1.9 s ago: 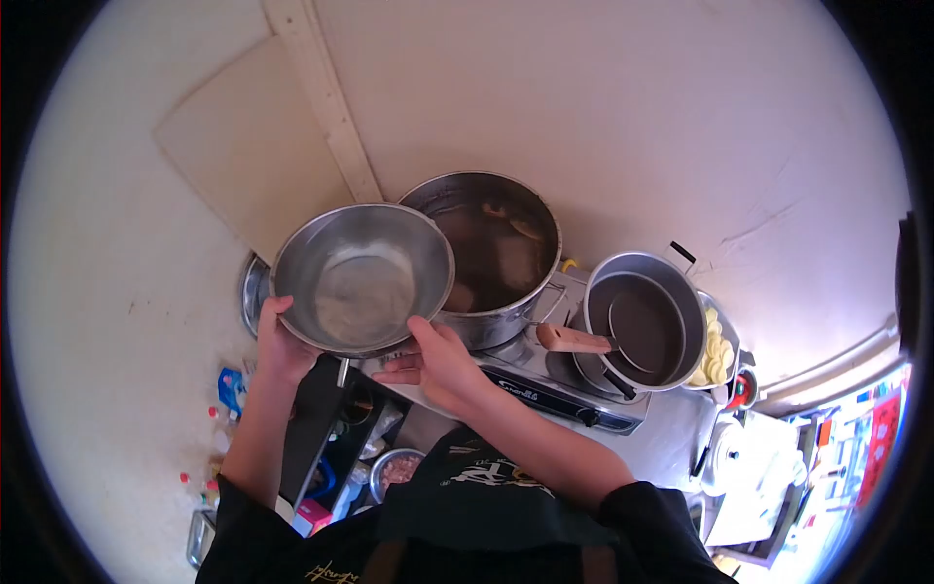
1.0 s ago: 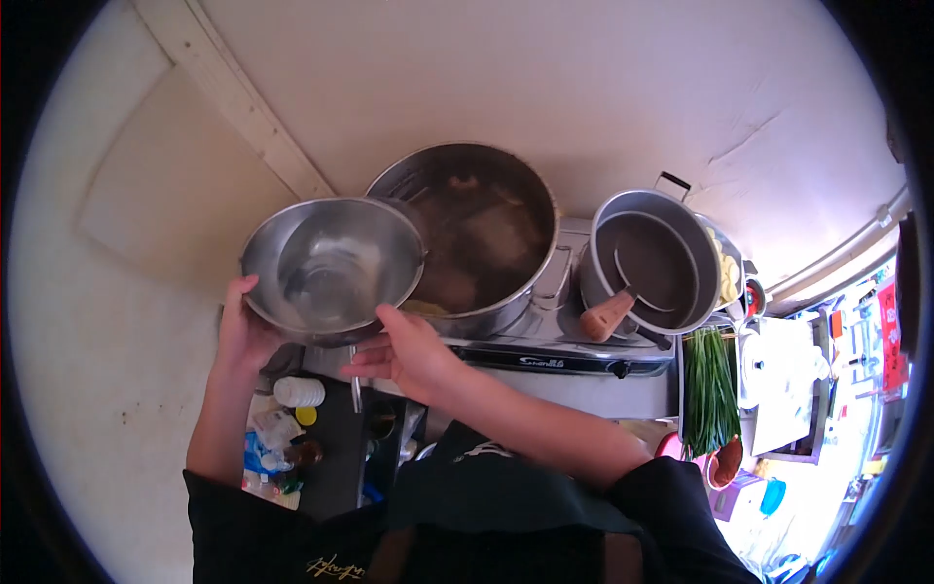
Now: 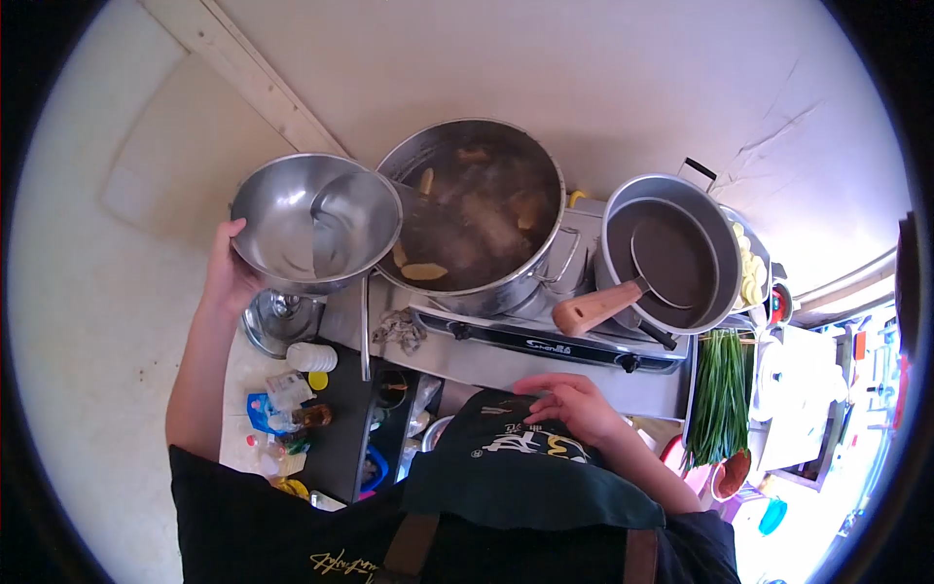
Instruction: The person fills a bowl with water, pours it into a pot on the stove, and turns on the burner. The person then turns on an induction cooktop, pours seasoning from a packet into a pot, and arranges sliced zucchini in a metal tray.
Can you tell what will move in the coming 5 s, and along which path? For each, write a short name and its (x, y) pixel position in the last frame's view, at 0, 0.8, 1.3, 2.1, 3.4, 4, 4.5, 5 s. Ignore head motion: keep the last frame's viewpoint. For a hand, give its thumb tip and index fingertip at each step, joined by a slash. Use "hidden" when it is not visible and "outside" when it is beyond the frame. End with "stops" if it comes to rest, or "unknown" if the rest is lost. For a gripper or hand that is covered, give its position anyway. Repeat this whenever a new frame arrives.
stainless steel mixing bowl: (315, 222) (409, 141) (582, 166) (633, 186) (640, 115) (424, 163) (418, 170) (390, 155)
left hand: (237, 218)/(265, 217) (282, 148)/(329, 137) (500, 109)/(526, 123) (609, 125)/(600, 141) (564, 47)/(592, 70) (360, 135)/(366, 137) (373, 155)/(369, 91) (325, 144)/(321, 89)
right hand: (551, 388)/(525, 384) (647, 405)/(625, 398) (676, 428)/(656, 415) (693, 441)/(668, 428) (687, 436)/(668, 427) (679, 419)/(659, 419) (676, 414)/(651, 414) (675, 410)/(651, 412)

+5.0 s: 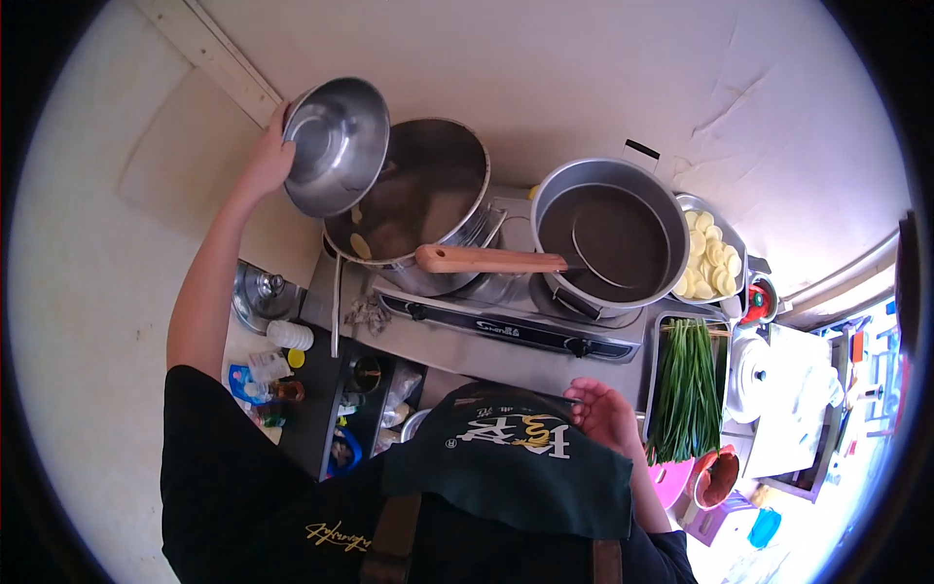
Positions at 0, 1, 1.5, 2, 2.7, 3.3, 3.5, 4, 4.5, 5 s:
stainless steel mixing bowl: (336, 147) (251, 223) (388, 469) (396, 556) outside outside (320, 538) (306, 450) (291, 453) (291, 453)
left hand: (285, 140)/(283, 99) (228, 289)/(246, 271) (394, 520)/(388, 504) (420, 581)/(406, 573) outside outside outside outside outside outside
right hand: (603, 384)/(577, 384) (591, 385)/(567, 392) (511, 497)/(491, 498) (431, 542)/(429, 535) (389, 580)/(392, 577) (359, 573)/(365, 575) (352, 537)/(356, 538) (330, 455)/(336, 457) (337, 466)/(342, 461) (444, 573)/(445, 568)

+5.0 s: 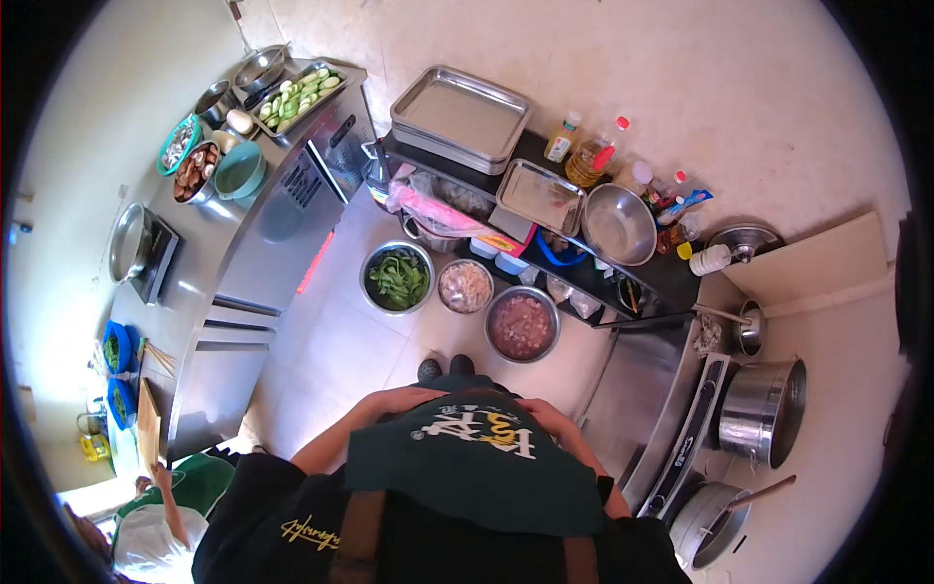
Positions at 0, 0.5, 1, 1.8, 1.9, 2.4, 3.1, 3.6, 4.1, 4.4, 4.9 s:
wooden-handled skimmer: (741, 501) (741, 501) (741, 501) (741, 501) (741, 501) (741, 501) (741, 501) (743, 509) (714, 573) (722, 569) (722, 571)
left hand: (439, 408)/(459, 403) (468, 419)/(473, 416) (471, 425)/(474, 425) (596, 433)/(585, 426) (626, 434)/(616, 430) (703, 387)/(699, 396) (704, 387)/(697, 396) (672, 448)/(663, 446) (666, 446)/(659, 444) (663, 447)/(656, 444) (649, 481)/(643, 478)
right hand: (512, 416)/(505, 407) (510, 432)/(504, 430) (506, 444)/(504, 438) (592, 469)/(587, 461) (593, 478)/(588, 469) (605, 514)/(604, 506) (666, 518)/(666, 506) (755, 489)/(762, 489) outside (712, 583)/(719, 582) outside

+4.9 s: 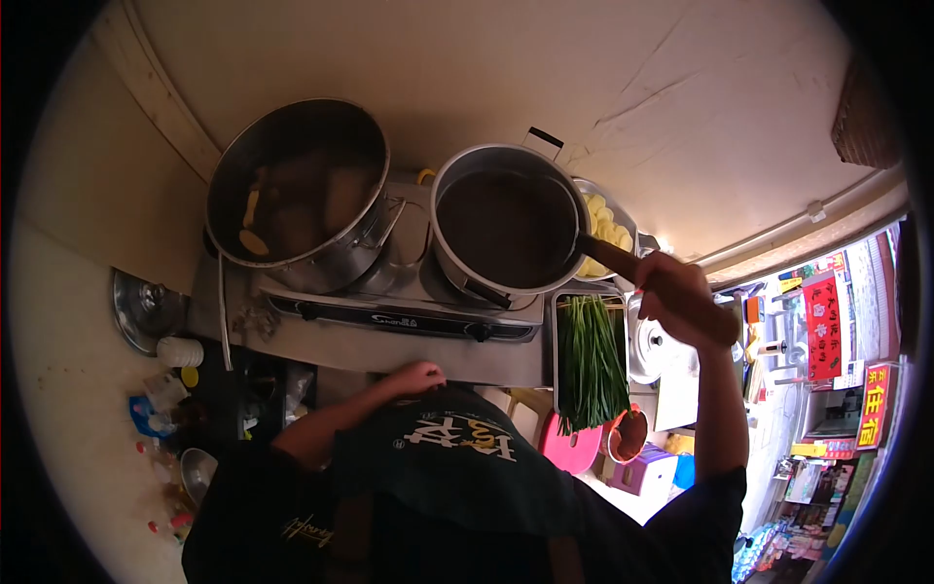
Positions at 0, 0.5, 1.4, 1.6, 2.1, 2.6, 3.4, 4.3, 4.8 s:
wooden-handled skimmer: (601, 253) (562, 277) (586, 289) stops
left hand: (442, 378)/(441, 379) (478, 340)/(486, 349) (468, 339)/(467, 342) (465, 338)/(464, 341) (464, 335)/(464, 336) (467, 330)/(469, 330) (503, 407)/(504, 409) outside outside
right hand: (643, 297)/(643, 284) (618, 308)/(613, 301) (592, 373)/(598, 341) (579, 396)/(582, 372) (561, 431)/(563, 399) (551, 480)/(551, 463) outside/(538, 569) outside outside

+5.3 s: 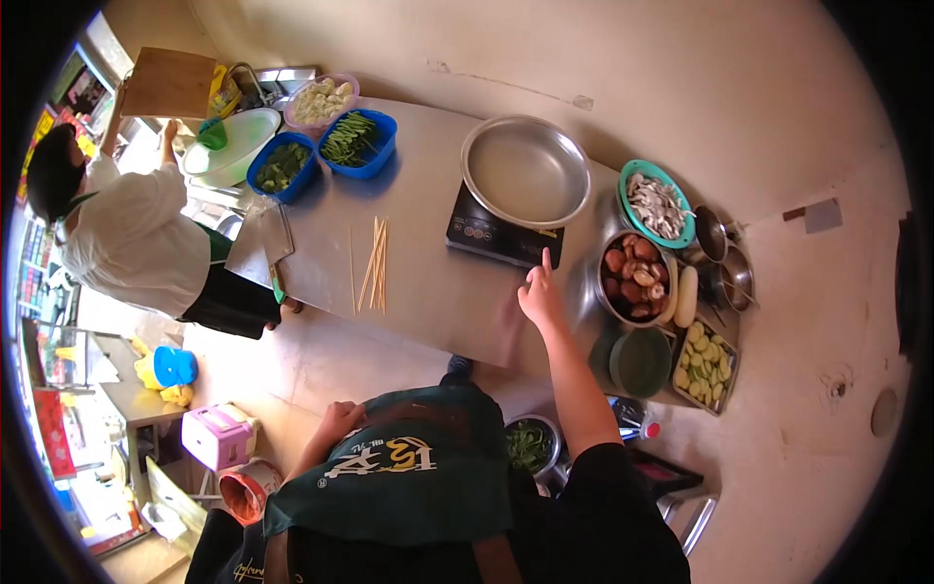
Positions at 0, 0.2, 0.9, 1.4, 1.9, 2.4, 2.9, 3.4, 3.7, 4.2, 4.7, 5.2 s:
left hand: (363, 408)/(362, 418) (369, 400)/(367, 410) (385, 381)/(374, 393) (443, 396)/(426, 403) unknown
right hand: (525, 288)/(533, 281) (528, 290)/(534, 282) (490, 346)/(490, 338) (501, 458)/(501, 448) (448, 551)/(455, 544) (460, 570)/(467, 563) outside outside outside outside outside outside

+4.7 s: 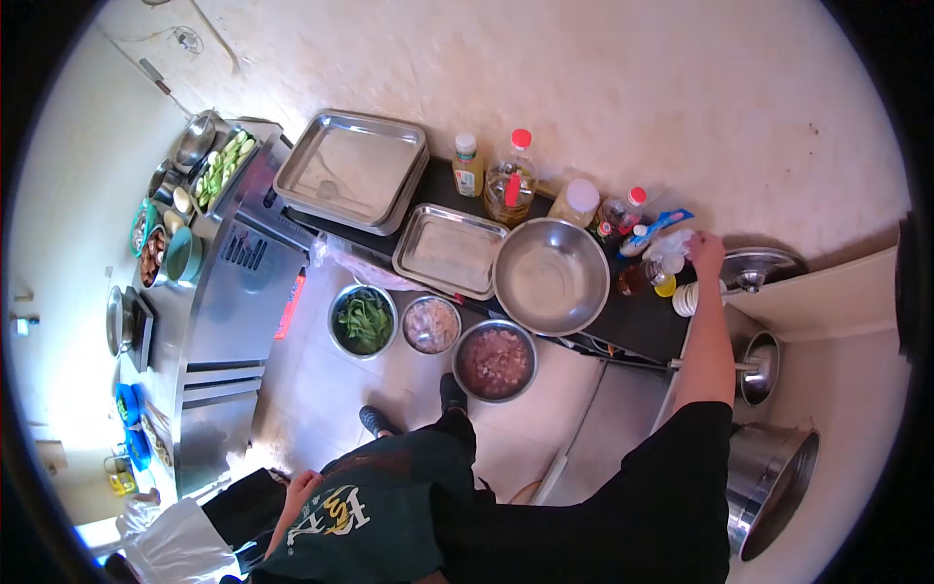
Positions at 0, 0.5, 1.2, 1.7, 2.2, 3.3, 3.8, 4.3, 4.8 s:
white seasoning packet: (671, 248) (651, 265) (149, 429) (129, 373) (109, 288) (107, 288) (108, 285) (102, 289) (90, 278)
left hand: (318, 477)/(322, 483) (307, 481)/(311, 484) (167, 443)/(163, 434) (118, 424)/(114, 420) (134, 419)/(138, 416) stops
right hand: (689, 240)/(692, 240) (715, 252)/(712, 224) (136, 428)/(124, 416) (127, 374)/(125, 371) (104, 281)/(106, 281) (100, 283)/(103, 284) (101, 281)/(104, 281) (95, 284)/(98, 285) (89, 279)/(89, 278)

